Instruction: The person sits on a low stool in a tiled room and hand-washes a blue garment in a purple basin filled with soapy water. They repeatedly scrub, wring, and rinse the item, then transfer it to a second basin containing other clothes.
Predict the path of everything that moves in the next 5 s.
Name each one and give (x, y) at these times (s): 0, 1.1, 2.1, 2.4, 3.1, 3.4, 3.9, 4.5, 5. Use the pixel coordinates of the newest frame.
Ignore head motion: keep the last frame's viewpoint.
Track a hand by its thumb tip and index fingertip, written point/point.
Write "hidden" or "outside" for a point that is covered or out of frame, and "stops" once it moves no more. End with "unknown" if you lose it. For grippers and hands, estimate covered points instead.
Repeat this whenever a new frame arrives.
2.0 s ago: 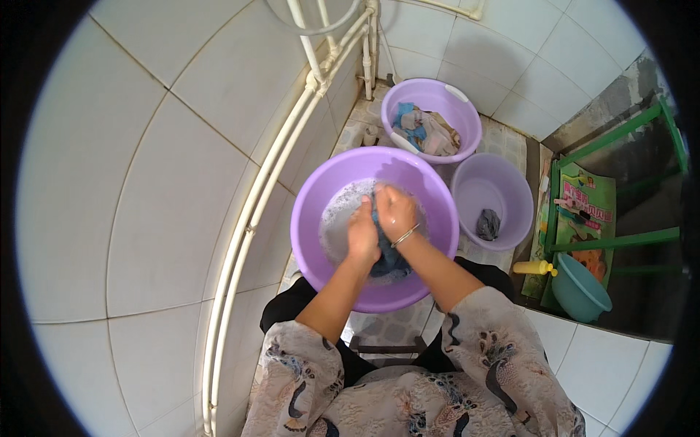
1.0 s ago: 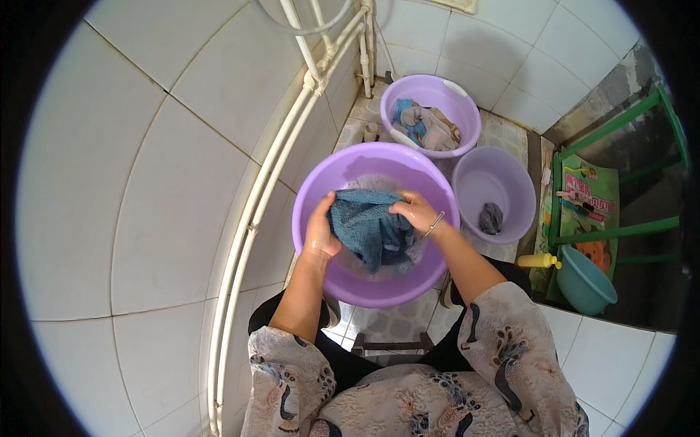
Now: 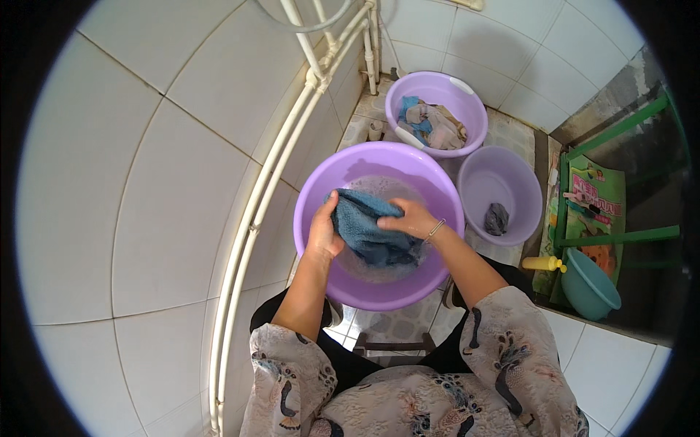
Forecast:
blue towel: (370, 227) (377, 224) (390, 247) (381, 253) (380, 253) (387, 262) (364, 228) (365, 210) (374, 238)
left hand: (335, 191)/(353, 193) (362, 198)/(358, 197) (363, 199)/(371, 202) (354, 201)/(367, 200) (359, 200)/(355, 200) (365, 201)/(377, 205) (326, 201)/(328, 185) (310, 202)/(311, 187) (380, 228)/(370, 197)
right hand: (383, 216)/(387, 209) (384, 191)/(396, 186) (372, 199)/(379, 207) (362, 206)/(370, 213) (361, 220)/(360, 216) (367, 211)/(375, 216) (401, 212)/(403, 197) (418, 174)/(414, 171) (370, 204)/(377, 202)

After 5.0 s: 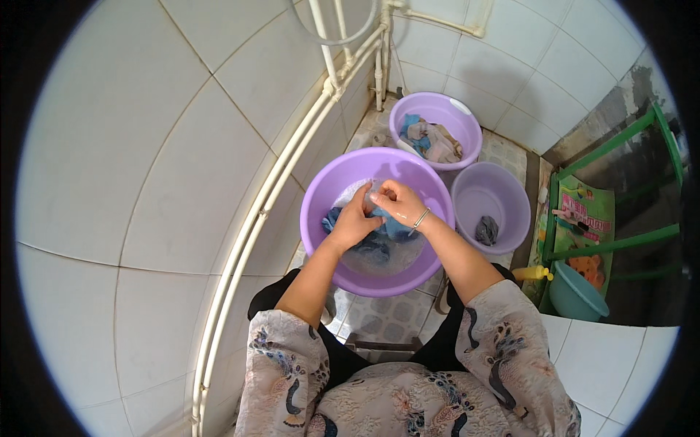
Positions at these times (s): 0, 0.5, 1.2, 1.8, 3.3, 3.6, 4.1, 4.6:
blue towel: (374, 229) (350, 214) (370, 226) (377, 204) (382, 232) (383, 238) (388, 205) (383, 199)
left hand: (380, 220)/(373, 193) (323, 177)/(328, 175) (366, 208)/(377, 203) (358, 215)/(364, 194) (373, 221)/(374, 207) (384, 227)/(390, 207) (356, 192)/(372, 164) (361, 192)/(377, 194)
right hand: (373, 197)/(379, 198) (383, 219)/(390, 218) (375, 206)/(373, 196) (404, 155)/(395, 143) (397, 229)/(402, 196) (387, 222)/(384, 197) (398, 172)/(405, 141) (385, 166)/(393, 144)

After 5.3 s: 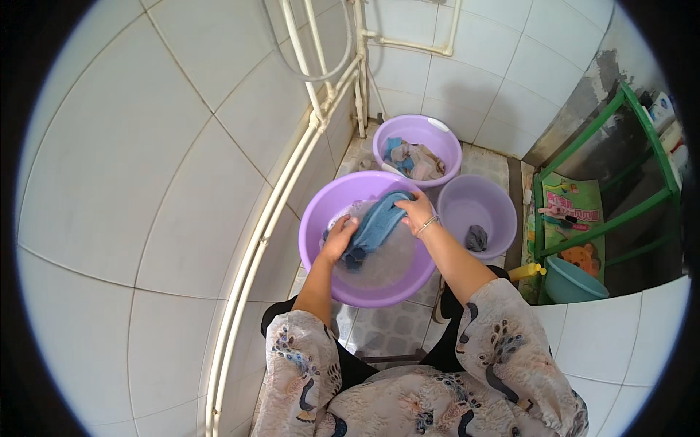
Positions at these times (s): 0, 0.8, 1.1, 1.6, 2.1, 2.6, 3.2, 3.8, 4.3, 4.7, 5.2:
blue towel: (374, 227) (375, 236) (368, 239) (377, 241) (365, 243) (363, 249) (375, 246) (373, 236) (377, 228) (372, 230) (369, 249)
left hand: (357, 220)/(351, 217) (351, 249)/(345, 234) (345, 242)/(341, 234) (369, 230)/(359, 228) (350, 268)/(343, 230) (351, 263)/(348, 235) (359, 254)/(362, 236) (364, 259)/(365, 241) (366, 256)/(368, 216) (363, 256)/(354, 221) (360, 263)/(367, 242)
right hand: (395, 203)/(403, 194) (390, 222)/(404, 207) (383, 225)/(385, 222) (387, 234)/(388, 222) (383, 256)/(372, 218) (378, 255)/(359, 225) (385, 251)/(378, 232) (374, 222)/(382, 212) (381, 202)/(385, 219) (376, 206)/(381, 220) (388, 244)/(373, 216)

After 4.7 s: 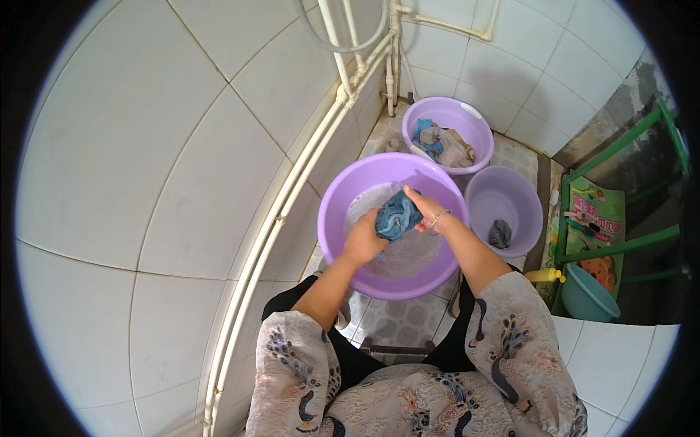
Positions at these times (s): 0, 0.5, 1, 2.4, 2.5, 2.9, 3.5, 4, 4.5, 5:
blue towel: (397, 216) (393, 237) (403, 232) (401, 231) (403, 229) (402, 219) (401, 230) (406, 229) (403, 230) (391, 222)
left hand: (385, 243)/(379, 205) (382, 252)/(391, 229) (390, 248)/(393, 222) (399, 252)/(400, 224) (406, 254)/(399, 216) (405, 240)/(393, 202) (383, 234)/(403, 244) (413, 253)/(408, 220) (411, 248)/(401, 209) (377, 227)/(402, 237)
right hand: (404, 192)/(407, 206) (413, 233)/(400, 203) (415, 239)/(411, 222) (428, 222)/(398, 203) (431, 222)/(409, 205) (423, 217)/(410, 205) (429, 225)/(402, 213) (431, 220)/(410, 206) (430, 228)/(416, 212) (430, 231)/(402, 212)

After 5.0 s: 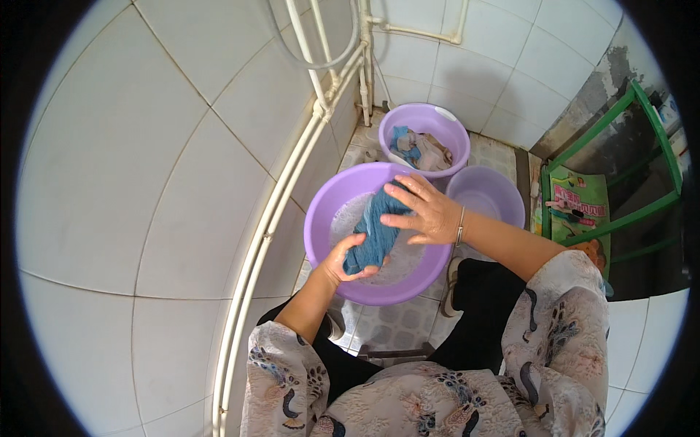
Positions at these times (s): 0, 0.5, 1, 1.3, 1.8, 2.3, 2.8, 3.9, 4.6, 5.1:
blue towel: (375, 229) (390, 265) (391, 264) (394, 272) (392, 247) (380, 243) (388, 245) (379, 229) (380, 224) (386, 206)
left hand: (362, 235)/(387, 243) (390, 275)/(398, 257) (392, 276)/(399, 255) (397, 287)/(406, 262) (396, 271)/(392, 236) (378, 264)/(372, 235) (358, 235)/(376, 225) (384, 244)/(370, 225) (373, 241)/(363, 215) (377, 217)/(367, 198)
right hand: (414, 234)/(385, 219) (402, 244)/(374, 246) (409, 251)/(374, 241) (421, 268)/(378, 246) (408, 235)/(397, 226) (396, 238)/(385, 225) (411, 227)/(397, 219) (393, 223)/(384, 212) (395, 238)/(389, 203) (404, 198)/(397, 198)

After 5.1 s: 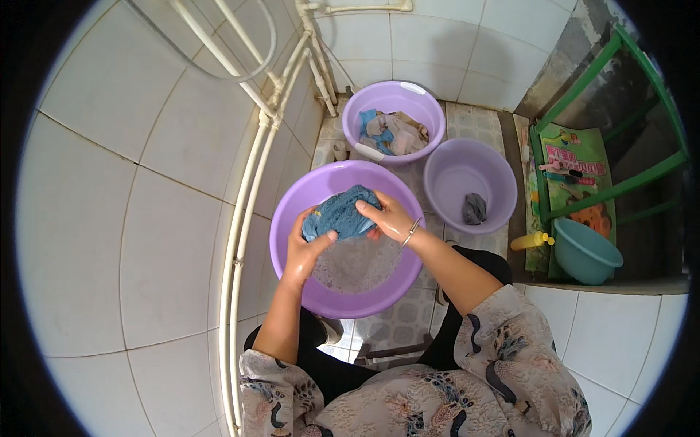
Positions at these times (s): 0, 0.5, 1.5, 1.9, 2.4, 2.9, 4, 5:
blue towel: (341, 215) (339, 224) (340, 247) (276, 257) (285, 254) (287, 223) (361, 137) (392, 129)
large purple basin: (347, 239) (347, 239) (347, 239) (349, 229) (348, 233) (380, 213) (415, 102) (388, 69)
left hand: (331, 231)/(321, 209) (316, 225)/(322, 221) (341, 245)/(325, 213) (268, 250)/(260, 235) (268, 248)/(269, 238) (266, 222)/(275, 210) (343, 144)/(354, 132) (381, 138)/(390, 127)
right hand: (358, 204)/(355, 203) (350, 212)/(358, 203) (375, 231)/(368, 206) (413, 233)/(424, 223) (410, 244)/(414, 239) (446, 211)/(445, 208) (436, 61)/(438, 65) (342, 44)/(349, 41)

